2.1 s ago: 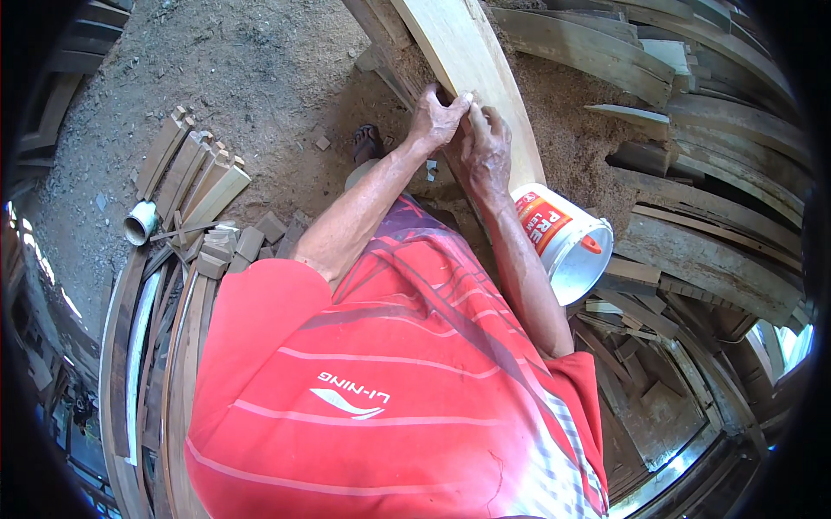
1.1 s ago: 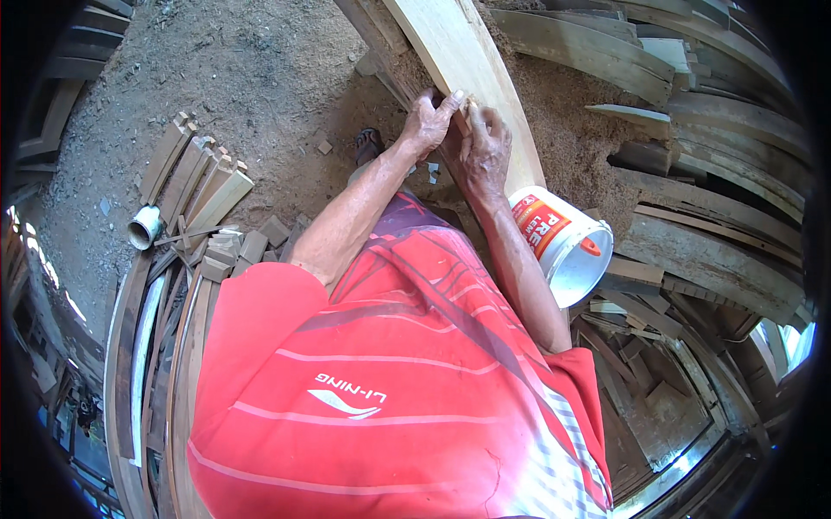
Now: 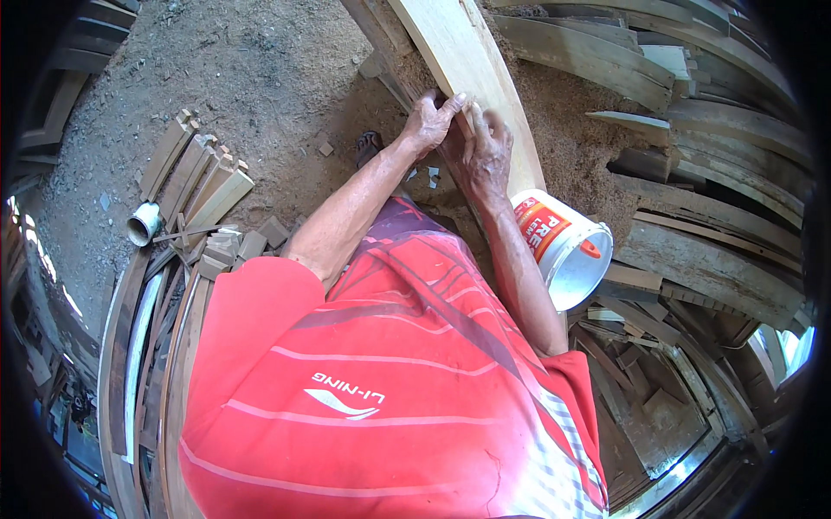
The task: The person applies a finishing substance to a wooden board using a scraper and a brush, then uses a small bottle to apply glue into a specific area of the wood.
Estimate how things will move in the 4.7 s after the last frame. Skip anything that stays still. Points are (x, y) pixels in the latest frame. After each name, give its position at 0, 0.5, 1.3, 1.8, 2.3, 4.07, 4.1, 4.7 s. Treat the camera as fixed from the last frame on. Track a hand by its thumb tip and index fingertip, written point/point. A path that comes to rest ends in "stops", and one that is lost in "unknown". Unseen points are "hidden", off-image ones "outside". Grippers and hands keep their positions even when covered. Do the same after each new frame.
right hand: (473, 141)/(473, 107) (462, 134)/(481, 105) (470, 141)/(476, 111) (471, 148)/(471, 109) (474, 143)/(475, 106) (458, 138)/(473, 105) stops

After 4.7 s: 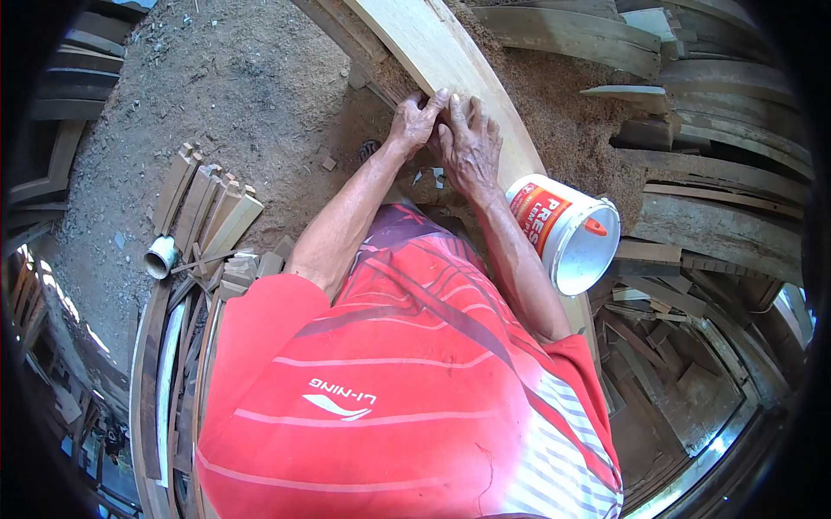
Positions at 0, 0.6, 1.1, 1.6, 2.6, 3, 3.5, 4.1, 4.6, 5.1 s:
left hand: (449, 93)/(440, 96) (446, 94)/(439, 101) (438, 94)/(439, 102) (431, 97)/(431, 104) (448, 216)/(440, 208) (520, 281)/(541, 268) (517, 279)/(545, 266) stops
right hand: (446, 131)/(464, 99) (441, 134)/(463, 101) (442, 163)/(455, 143) (434, 244)/(440, 248) (516, 292)/(535, 285) (520, 286)/(544, 276) (523, 283)/(547, 273) stops

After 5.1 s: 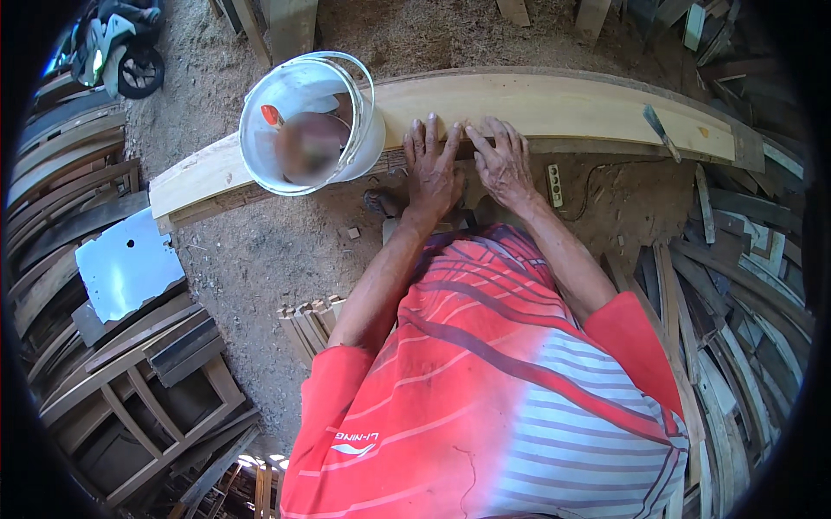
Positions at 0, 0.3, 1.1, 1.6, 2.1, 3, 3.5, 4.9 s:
left hand: (458, 167)/(455, 126) (461, 160)/(464, 125) (465, 171)/(460, 125) (468, 170)/(460, 121) (467, 172)/(453, 121) (464, 171)/(448, 126) (459, 169)/(439, 129) (386, 213)/(378, 198)
right hand: (479, 154)/(469, 125) (489, 154)/(479, 129) (484, 152)/(473, 121) (488, 154)/(472, 124) (486, 155)/(471, 124) (514, 160)/(515, 153) (516, 196)/(525, 200) (489, 175)/(490, 169)

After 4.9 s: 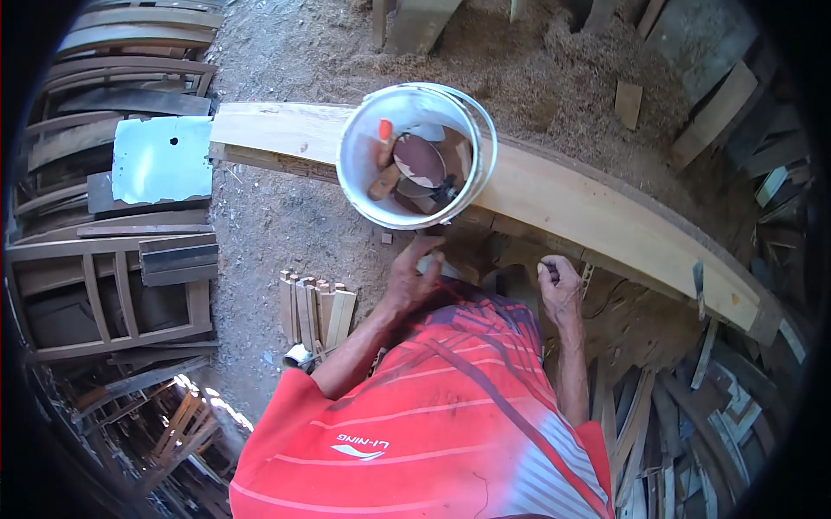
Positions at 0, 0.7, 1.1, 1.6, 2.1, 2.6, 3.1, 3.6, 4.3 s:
small white glue bottle with nozzle: (428, 132) hidden hidden hidden (439, 128) (293, 184) (340, 170) (348, 156) (346, 155)
left hand: (440, 258)/(440, 241) (363, 195)/(366, 184) (340, 189)/(342, 180) (336, 191)/(340, 183) (327, 199)/(332, 192) (310, 155)/(318, 162) (311, 147)/(325, 155) stops
right hand: (543, 265)/(546, 261) (451, 156)/(449, 150) (478, 164)/(479, 155) (494, 170)/(493, 156) (472, 151)/(474, 130) (305, 196)/(310, 177) (339, 176)/(351, 168) (344, 159)/(355, 159) (341, 157)/(355, 152)

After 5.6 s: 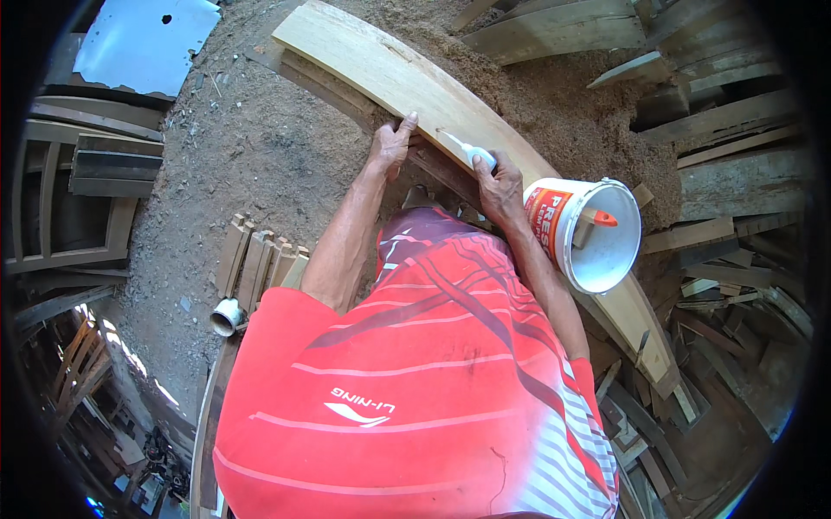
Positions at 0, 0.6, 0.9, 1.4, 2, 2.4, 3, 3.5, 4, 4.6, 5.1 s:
small white glue bottle with nozzle: (479, 157) (479, 157) (479, 158) (478, 158) (480, 158) (479, 158) (476, 213) (503, 283) (603, 306) (603, 300) (601, 298)
left hand: (415, 113)/(413, 122) (416, 113)/(411, 120) (415, 113)/(411, 123) (416, 114)/(411, 122) (416, 112)/(410, 122) (414, 113)/(411, 123) (396, 110)/(392, 116) (407, 187)/(407, 190) (546, 273)/(530, 262) (568, 250)/(547, 243) (567, 249)/(545, 242)
right hand: (477, 158)/(480, 159) (478, 157)/(481, 158) (477, 157)/(481, 157) (476, 157)/(479, 157) (478, 157)/(481, 159) (477, 158)/(479, 159) (475, 218)/(466, 217) (508, 290)/(499, 280) (602, 308)/(595, 304) (602, 302)/(597, 297) (599, 300)/(595, 296)

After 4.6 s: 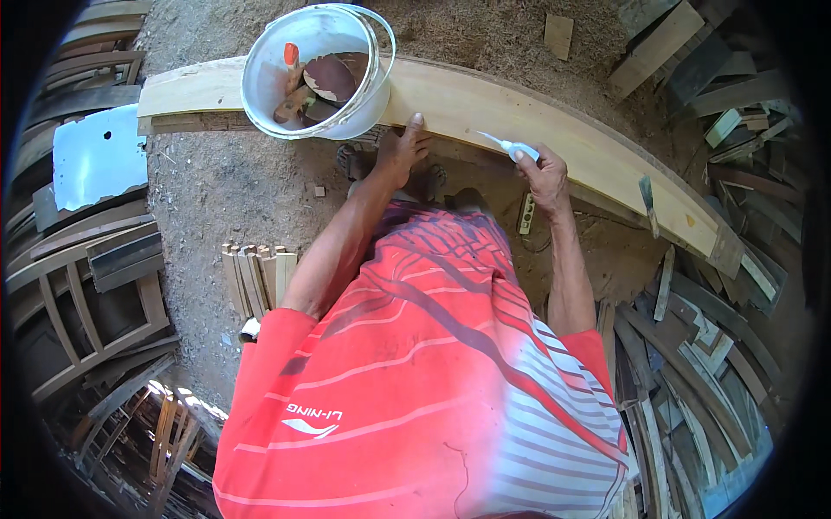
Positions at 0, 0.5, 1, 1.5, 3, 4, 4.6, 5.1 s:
small white glue bottle with nozzle: (521, 152) (518, 151) (517, 152) (518, 152) (524, 154) (562, 272) (622, 302) (639, 296)
left hand: (420, 114)/(418, 123) (420, 114)/(416, 124) (421, 115)/(418, 125) (421, 114)/(417, 126) (418, 117)/(417, 124) (396, 109)/(394, 113) (540, 193)/(531, 184) (594, 182)/(602, 152)
right hand: (517, 153)/(513, 153) (512, 153)/(510, 152) (512, 153)/(509, 151) (512, 154)/(510, 151) (525, 156)/(519, 152) (563, 277)/(561, 269) (623, 305)/(620, 300) (639, 300)/(637, 294)

